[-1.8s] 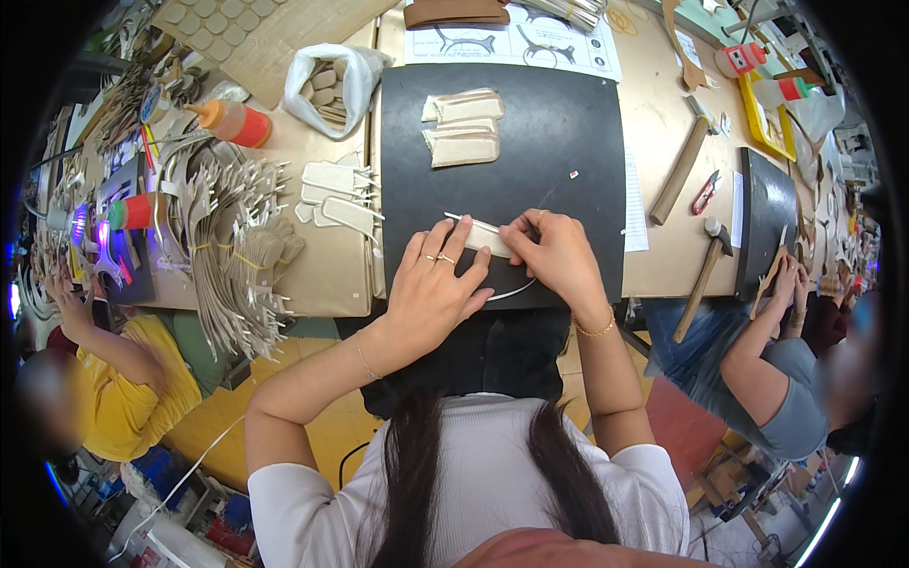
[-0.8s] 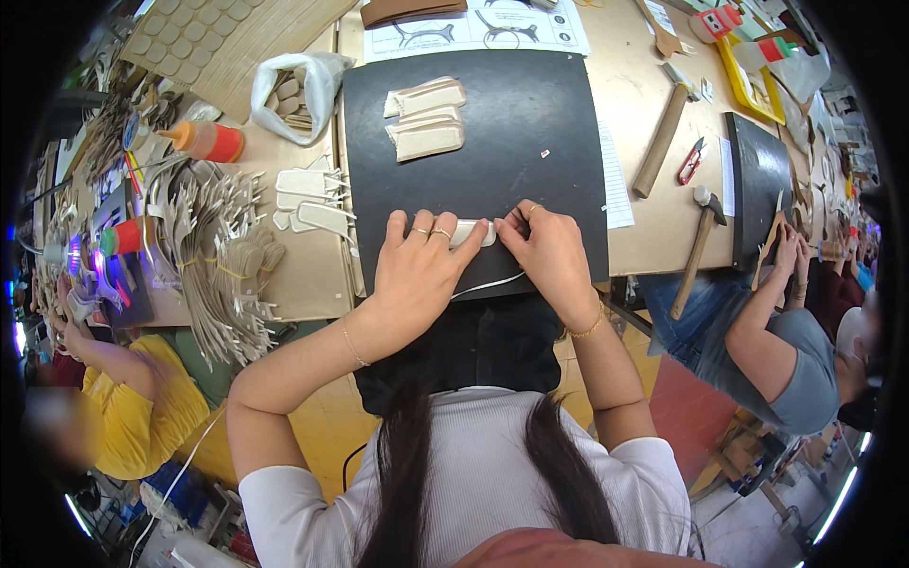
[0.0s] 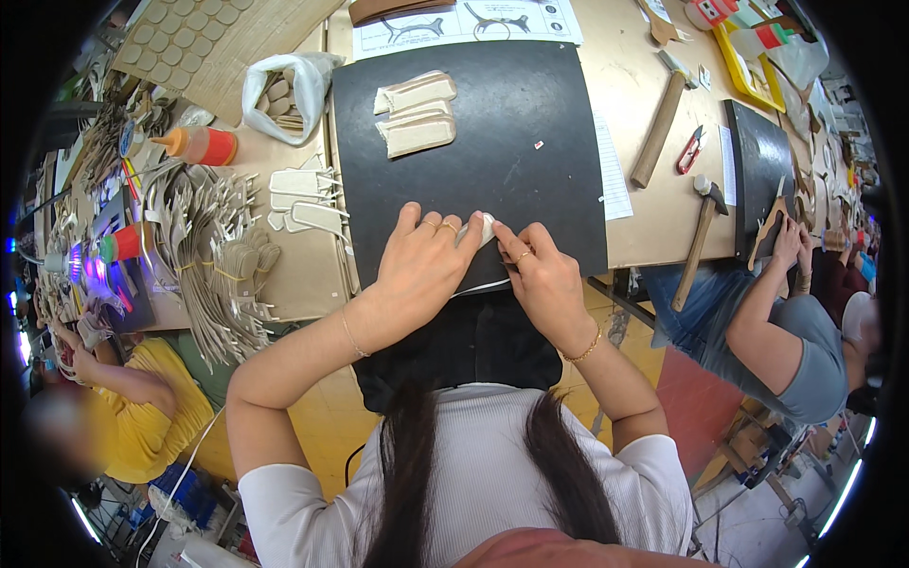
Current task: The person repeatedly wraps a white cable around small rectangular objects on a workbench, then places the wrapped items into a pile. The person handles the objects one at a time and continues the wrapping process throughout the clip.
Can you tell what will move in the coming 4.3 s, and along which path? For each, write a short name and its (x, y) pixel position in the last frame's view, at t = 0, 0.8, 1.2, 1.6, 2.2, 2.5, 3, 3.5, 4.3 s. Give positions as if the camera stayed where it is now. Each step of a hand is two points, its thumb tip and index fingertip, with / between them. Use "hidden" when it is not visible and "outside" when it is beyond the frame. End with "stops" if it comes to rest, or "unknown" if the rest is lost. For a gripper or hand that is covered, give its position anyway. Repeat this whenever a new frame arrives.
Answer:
white flat cord: (486, 287) (448, 294) (427, 308) (422, 326) (411, 321) (412, 325) (427, 346) (423, 357) (364, 323)
cream rectangular tab: (480, 231) (480, 240) (476, 246) (477, 248) (475, 245) (470, 243) (469, 239) (471, 239) (424, 157)
left hand: (454, 249)/(476, 215) (463, 242)/(477, 217) (454, 250)/(465, 222) (450, 254)/(465, 222) (451, 253)/(463, 221) (448, 249)/(461, 220) (451, 252)/(455, 216) (453, 253)/(455, 217) (401, 164)/(390, 136)
right hand: (509, 258)/(496, 223) (519, 259)/(496, 223) (501, 231)/(491, 202) (496, 246)/(483, 220) (498, 257)/(481, 228) (495, 252)/(473, 224) (507, 269)/(489, 244) (514, 278)/(492, 251) (477, 235)/(494, 198)

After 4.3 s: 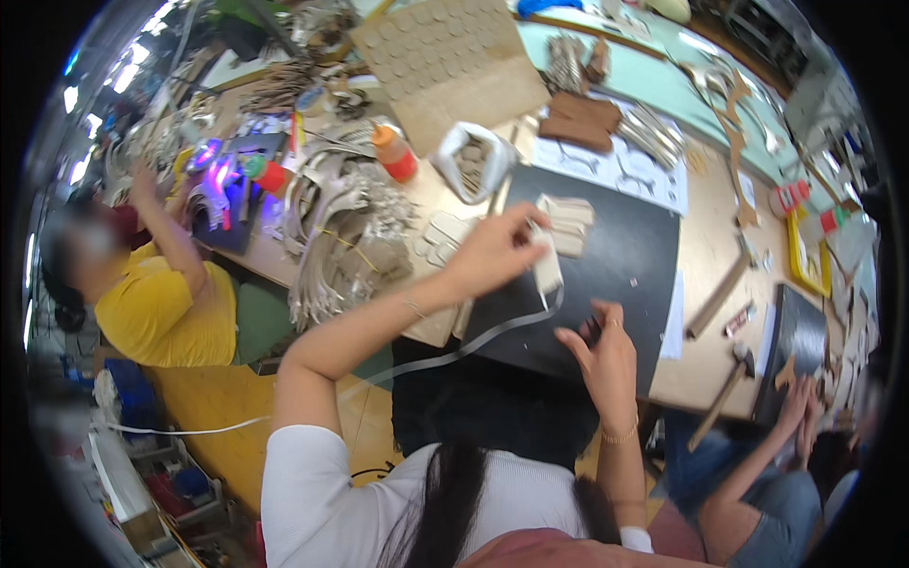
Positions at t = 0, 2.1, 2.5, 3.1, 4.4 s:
white flat cord: (454, 355) (381, 371) (396, 414) (476, 393) (537, 376)
cream rectangular tab: (545, 260) (448, 246) stops
purple thread snips: (592, 332) (632, 348) (657, 322) (682, 334) (652, 330)
right hand: (568, 329)/(589, 308) (625, 320)/(629, 302) (650, 289)/(656, 273) (691, 289)/(693, 273) (606, 316)/(637, 287)

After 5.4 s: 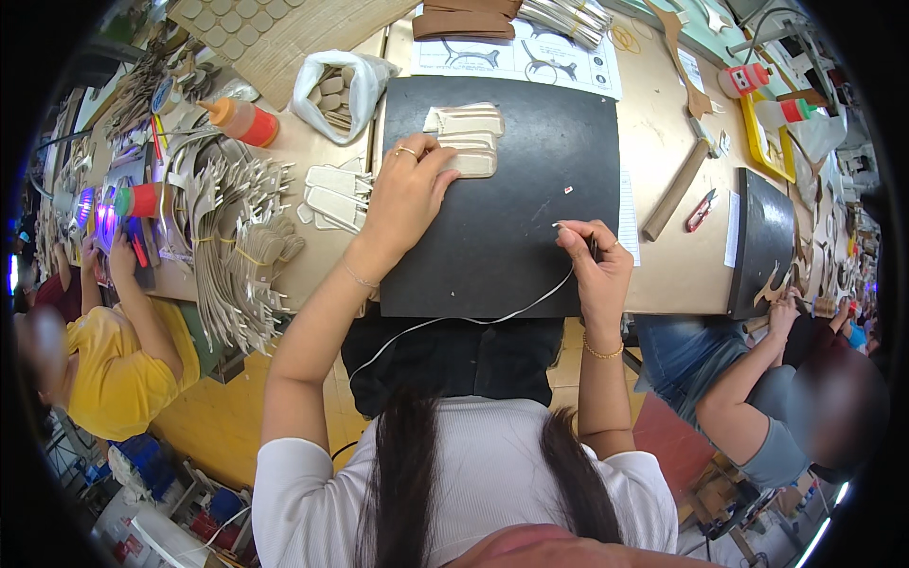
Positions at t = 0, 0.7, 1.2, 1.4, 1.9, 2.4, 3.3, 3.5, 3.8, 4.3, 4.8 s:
white flat cord: (476, 321) (479, 320) (479, 321) (477, 324) (507, 322) (504, 326) (510, 315) (510, 316) (507, 320) (497, 323) (464, 332)
cream rectangular tab: (469, 165) (465, 164) (467, 194) (468, 222) (486, 253) (486, 254) (496, 255) (495, 254) (504, 260) (510, 261) (493, 273)
purple thread snips: (592, 247) (593, 247) (593, 247) (586, 248) hidden hidden hidden hidden hidden (528, 296) (535, 283)
left hand: (453, 174)/(450, 154) (450, 169)/(441, 150) (448, 196)/(436, 188) (453, 228)/(441, 219) (471, 292)/(479, 264) (474, 295)/(478, 266) (478, 299)/(478, 264) (474, 284)/(493, 254) (480, 272)/(511, 248) (479, 274)/(512, 249) (477, 259)/(503, 244)
right hand: (557, 231)/(558, 224) (561, 231)/(558, 228) (563, 229)/(559, 224) (553, 232)/(551, 227) (497, 245)/(502, 252) (490, 237)/(497, 244) (522, 249)/(535, 254) (522, 249)/(534, 251) (531, 260)/(533, 248) (536, 297)/(525, 263) (533, 276)/(519, 245)

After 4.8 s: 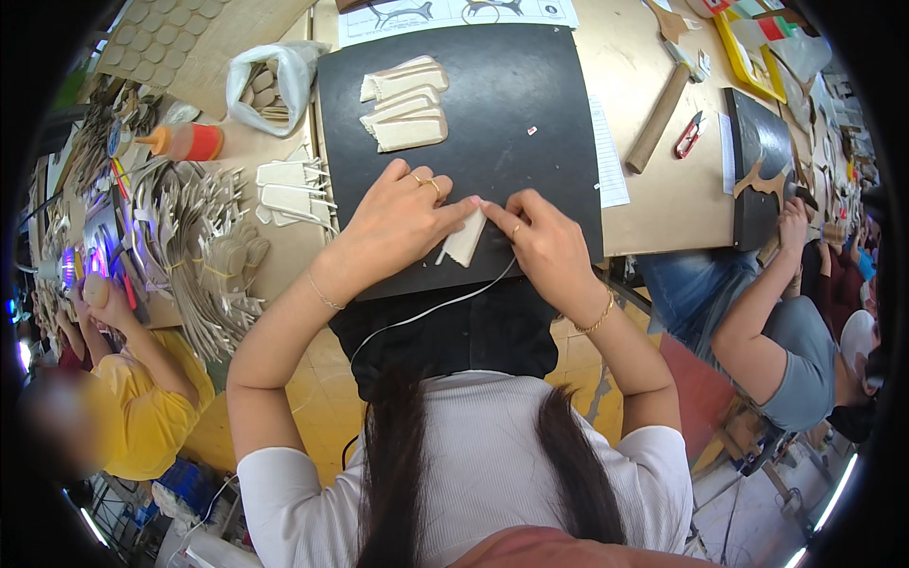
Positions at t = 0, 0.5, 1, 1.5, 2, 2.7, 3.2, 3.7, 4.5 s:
white flat cord: (447, 302) (443, 291) (440, 298) (432, 319) (433, 319) (430, 316) (431, 302) (430, 306) (423, 305)
cream rectangular tab: (464, 236) (472, 227) (477, 232) (477, 231) (476, 229) (454, 209) (447, 221) (435, 243) (286, 190)
purple thread snips: (516, 238) (521, 222) (511, 234) (509, 263) (511, 263) (516, 261) (520, 259) (492, 257) (531, 224)
left hand: (448, 223)/(473, 202) (454, 229)/(462, 200) (460, 232)/(471, 197) (456, 234)/(470, 196) (454, 233)/(471, 195) (440, 237)/(464, 205) (439, 231)/(449, 203) (435, 250)/(436, 240) (300, 187)/(287, 169)
right hand: (512, 231)/(490, 200) (491, 221)/(494, 201) (490, 229)/(488, 208) (489, 266)/(488, 233) (488, 263)/(485, 233) (495, 265)/(481, 234) (498, 262)/(512, 220) (476, 263)/(484, 238) (503, 230)/(513, 202)

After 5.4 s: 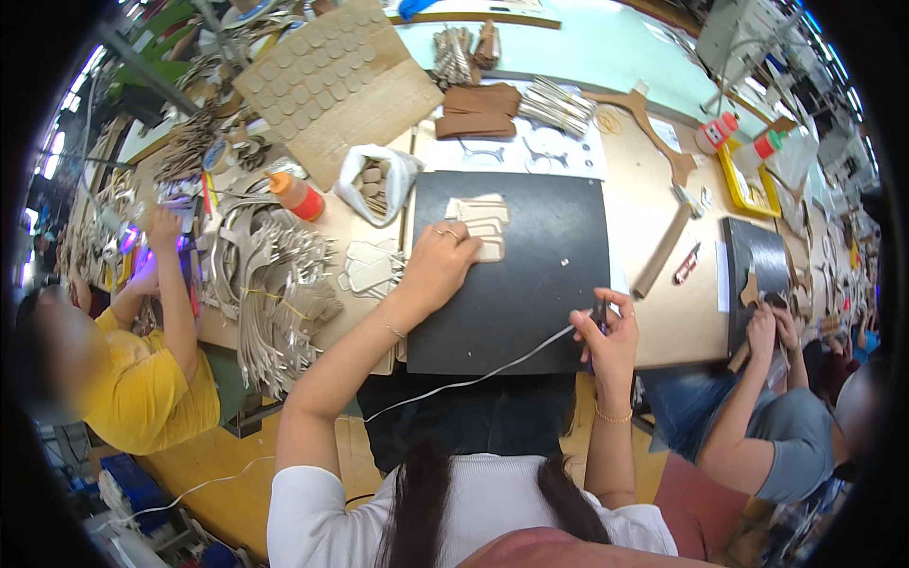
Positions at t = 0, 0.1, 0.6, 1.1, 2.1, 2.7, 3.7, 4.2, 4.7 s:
white flat cord: (469, 382) (465, 383) (466, 381) (474, 380) (525, 336) (515, 369) (497, 380) stops
cream rectangular tab: (486, 251) (486, 251) (482, 252) (482, 291) (477, 286) (483, 290) (470, 295) (467, 295) (485, 304)
purple thread snips: (598, 321) (601, 320) (610, 335) (619, 341) (563, 325) hidden hidden hidden hidden
left hand: (474, 258)/(475, 247) (475, 258)/(476, 246) (480, 255)/(470, 247) (505, 305)/(491, 278) (527, 333)/(523, 330) (493, 341)/(490, 305) (479, 350)/(479, 322) (476, 350)/(474, 324) (474, 347)/(479, 316)
right hand: (572, 312)/(594, 293) (574, 312)/(596, 292) (603, 300)/(616, 284) (608, 299)/(623, 279) (531, 315)/(523, 315) (542, 299)/(542, 284) (490, 308)/(487, 295) (487, 309)/(486, 300) (521, 325)/(508, 305)

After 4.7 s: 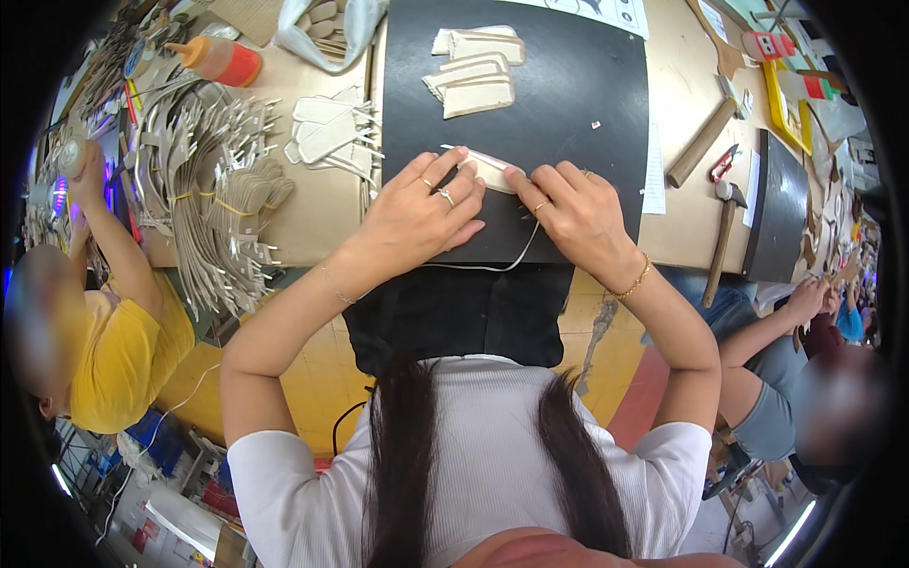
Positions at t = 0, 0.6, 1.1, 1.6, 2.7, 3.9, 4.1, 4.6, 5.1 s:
white flat cord: (500, 268) (501, 269) (490, 269) (508, 264) (483, 267) stops
cream rectangular tab: (490, 172) (494, 172) (507, 180) (519, 184) (521, 209) stops
left hand: (469, 222)/(476, 184) (466, 222)/(476, 184) (481, 192)/(508, 165) (488, 197)/(510, 170) (500, 206)/(514, 181) (501, 211)/(503, 183) (498, 208)/(507, 179) stops
right hand: (532, 198)/(516, 171) (538, 198)/(524, 169) (548, 200)/(541, 168) (540, 214)/(534, 186) (536, 208)/(536, 176) (534, 235)/(524, 201) (536, 234)/(521, 199) (545, 245)/(531, 216) (549, 254)/(534, 224)

